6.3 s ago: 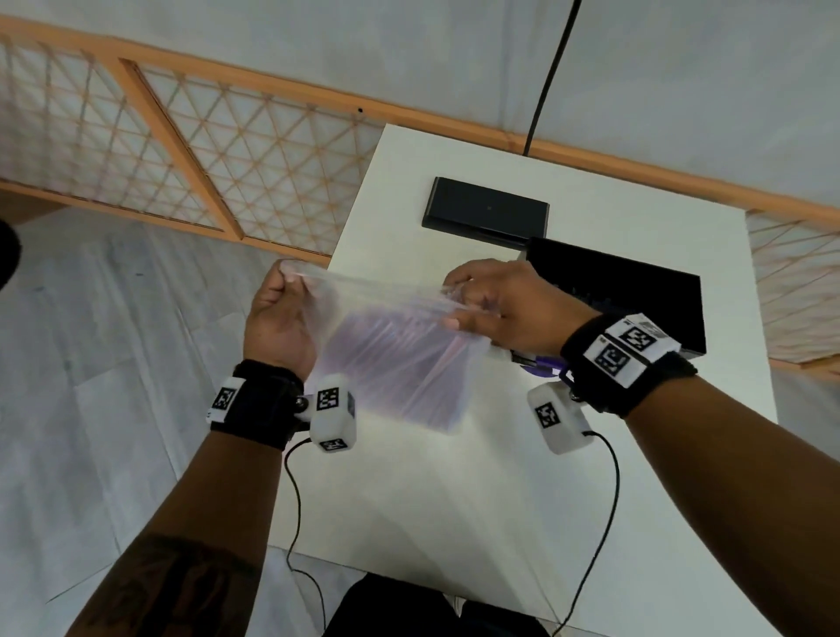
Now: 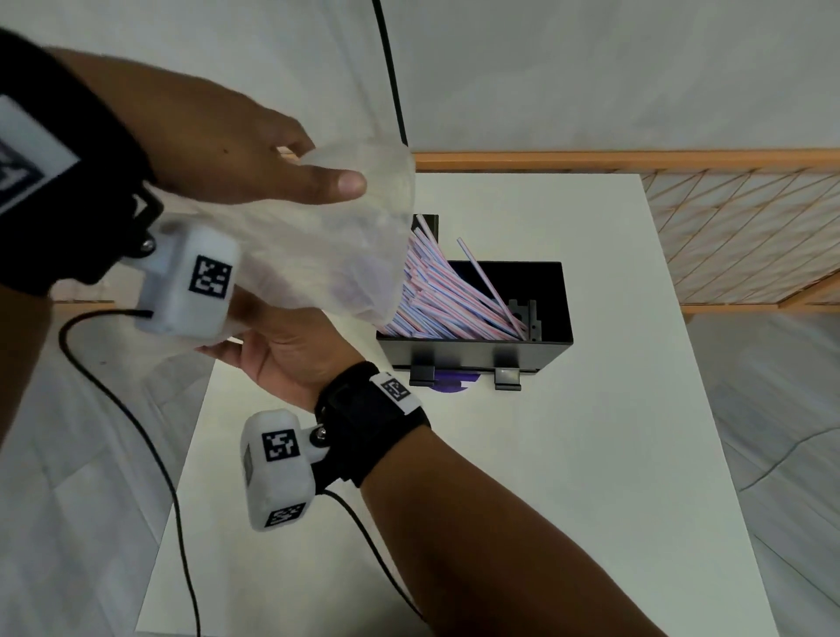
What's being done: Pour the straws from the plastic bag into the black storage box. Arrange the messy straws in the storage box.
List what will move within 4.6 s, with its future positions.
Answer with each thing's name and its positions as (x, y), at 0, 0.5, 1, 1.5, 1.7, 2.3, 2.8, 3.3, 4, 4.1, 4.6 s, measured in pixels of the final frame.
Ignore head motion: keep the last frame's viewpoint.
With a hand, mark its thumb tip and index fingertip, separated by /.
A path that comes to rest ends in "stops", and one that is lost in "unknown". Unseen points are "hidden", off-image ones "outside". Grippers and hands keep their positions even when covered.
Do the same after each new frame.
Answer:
clear plastic bag: (308, 250) (248, 346) (299, 392) (316, 408) (316, 408) hidden hidden hidden hidden hidden hidden
bunch of pink and blue striped straws: (427, 292) (406, 286) (406, 286) (406, 286) (406, 286) (415, 287) (411, 286) (412, 285) (408, 294) (408, 293) (407, 286)
left hand: (356, 202)/(322, 188) (232, 372)/(237, 312) (268, 409)/(252, 400) (269, 322)/(251, 311) (298, 253)/(288, 236) (389, 222)/(342, 210) (398, 219)/(367, 217) (389, 232)/(382, 241) (377, 235)/(373, 235) (372, 226)/(363, 230) (351, 233)/(362, 225)

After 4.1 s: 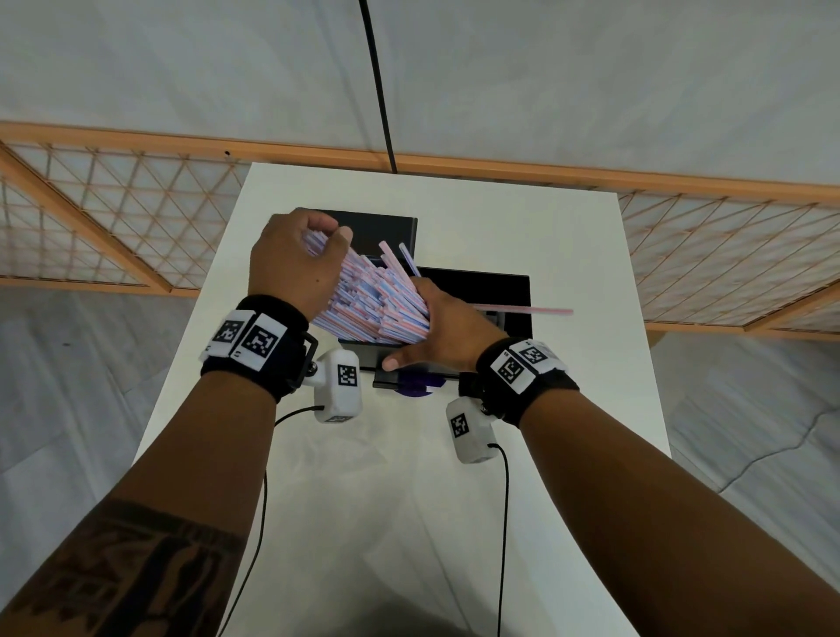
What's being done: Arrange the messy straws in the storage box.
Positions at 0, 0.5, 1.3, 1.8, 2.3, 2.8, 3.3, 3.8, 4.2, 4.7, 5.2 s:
bunch of pink and blue striped straws: (373, 296) (372, 288) (389, 300) (374, 295) (362, 287) (375, 286) (376, 285) (376, 281) (393, 288) (378, 293) (374, 287)
single pink straw: (522, 310) (522, 310) (512, 282) (421, 235) hidden hidden hidden hidden hidden hidden hidden
left hand: (339, 226)/(332, 229) (318, 231)/(331, 224) (317, 218)/(305, 207) (311, 226)/(314, 222) (302, 232)/(297, 215) (335, 237)/(302, 210) (325, 232)/(302, 209) (310, 237)/(316, 218) (357, 240)/(317, 211) (382, 272)/(316, 215) (362, 260)/(315, 222)
right hand: (385, 367)/(397, 287) (369, 346)/(396, 281) (519, 281)/(525, 279) (448, 264)/(420, 259) (387, 335)/(400, 298) (373, 360)/(381, 305) (370, 352)/(385, 294) (356, 359)/(383, 285) (425, 314)/(487, 268) (372, 360)/(397, 281) (371, 355)/(392, 286)

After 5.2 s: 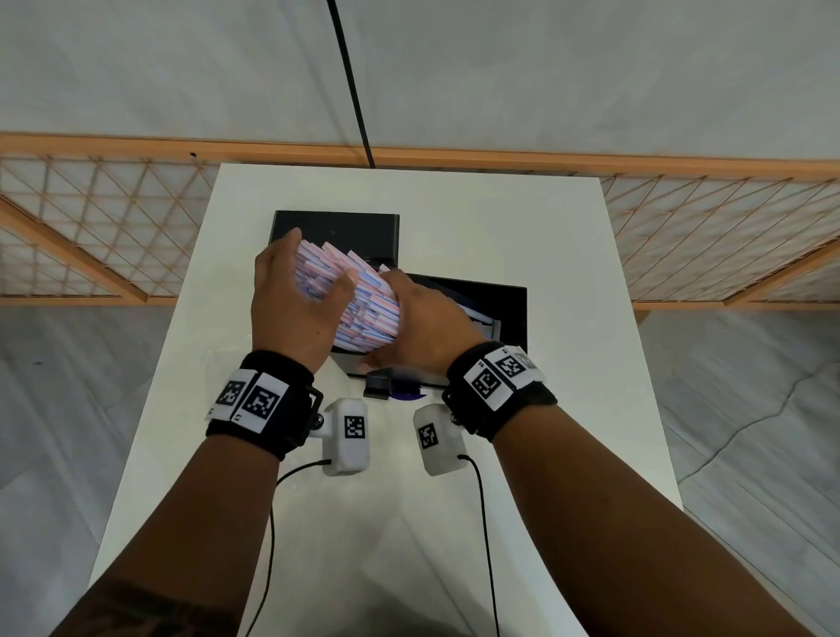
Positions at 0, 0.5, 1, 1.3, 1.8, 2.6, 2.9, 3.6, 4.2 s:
bunch of pink and blue striped straws: (360, 296) (366, 297) (384, 297) (381, 295) (379, 291) (387, 291) (382, 304) (386, 328) (412, 321)
black storage box: (436, 332) (436, 332) (436, 332) (436, 332) (436, 332) (440, 348) (436, 353) (434, 364) (440, 370)
left hand: (345, 268)/(293, 229) (353, 273)/(297, 238) (337, 263)/(295, 232) (348, 268)/(299, 229) (352, 289)/(297, 242) (342, 284)/(316, 258) (339, 307)/(310, 295) (326, 289)/(302, 264) (352, 287)/(318, 258)
right hand: (362, 366)/(379, 292) (355, 360)/(384, 276) (345, 382)/(368, 296) (337, 367)/(357, 295) (341, 372)/(347, 303) (332, 375)/(362, 290) (334, 390)/(354, 305) (387, 394)/(413, 358) (348, 398)/(361, 329)

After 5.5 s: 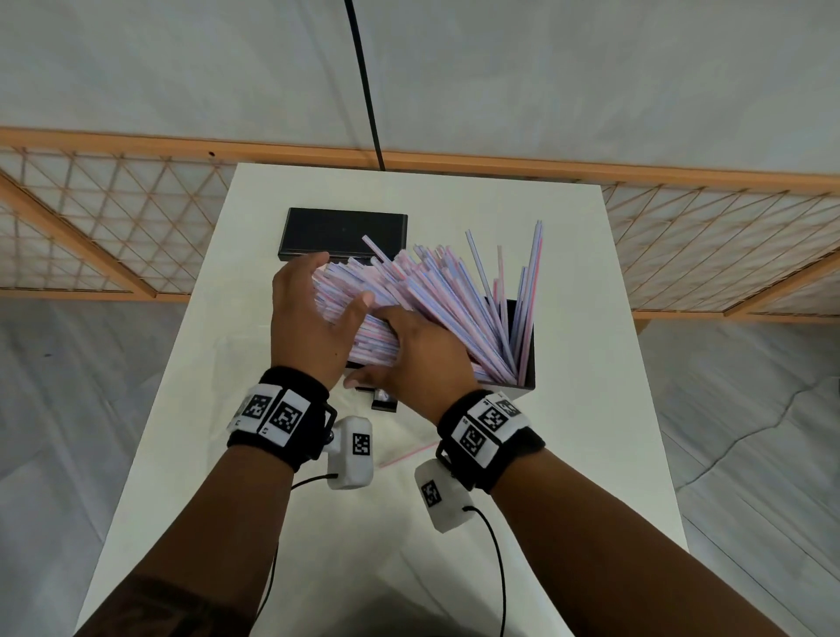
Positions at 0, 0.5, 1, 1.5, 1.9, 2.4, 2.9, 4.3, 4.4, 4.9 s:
bunch of pink and blue striped straws: (413, 310) (402, 313) (400, 327) (395, 323) (409, 325) (415, 319) (419, 305) (426, 319) stops
few pink striped straws: (409, 454) (409, 454) (409, 454) (409, 454) (409, 454) (409, 454) (409, 454) (409, 454) (409, 454) (416, 422)
left hand: (365, 293)/(324, 256) (346, 272)/(321, 257) (358, 265)/(338, 257) (394, 309)/(334, 258) (380, 288)/(338, 251) (375, 281)/(338, 254) (415, 324)/(344, 262) (404, 309)/(352, 265) (399, 303)/(350, 261) (376, 284)/(348, 261)
right hand: (345, 379)/(373, 310) (422, 328)/(485, 281) (369, 389)/(404, 308) (367, 382)/(405, 287) (394, 388)/(428, 313) (377, 396)/(401, 313) (376, 386)/(389, 324) (436, 370)/(444, 375) (432, 385)/(437, 389) (418, 426)/(434, 415)

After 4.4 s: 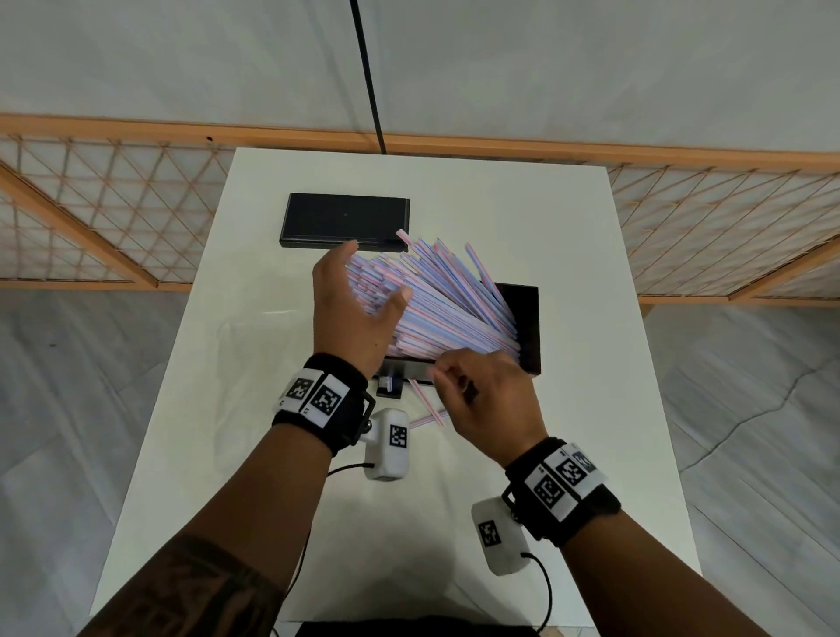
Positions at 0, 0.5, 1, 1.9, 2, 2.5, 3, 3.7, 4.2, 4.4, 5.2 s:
bunch of pink and blue striped straws: (430, 302) (431, 309) (432, 309) (414, 308) (404, 305) (426, 301) (401, 305) (404, 303) (404, 299) (397, 294) (388, 280)
few pink striped straws: (429, 411) (427, 405) (414, 398) (422, 221) (402, 256) hidden hidden hidden hidden hidden hidden
left hand: (403, 286)/(353, 244) (380, 267)/(351, 244) (377, 268)/(359, 251) (325, 249)/(345, 236) (304, 245)/(338, 230) (361, 268)/(348, 244) (340, 256)/(343, 243) (336, 274)/(331, 284) (281, 214)/(280, 227) (245, 180)/(244, 195) (183, 126)/(200, 156)
right hand: (438, 368)/(442, 372) (423, 409)/(439, 399) (438, 414)/(435, 407) (459, 287)/(468, 294) (445, 304)/(449, 302) (466, 308)/(505, 274) (398, 360)/(428, 290) (407, 353)/(454, 276) (421, 354)/(472, 275) (420, 354)/(469, 274) (445, 372)/(476, 281)

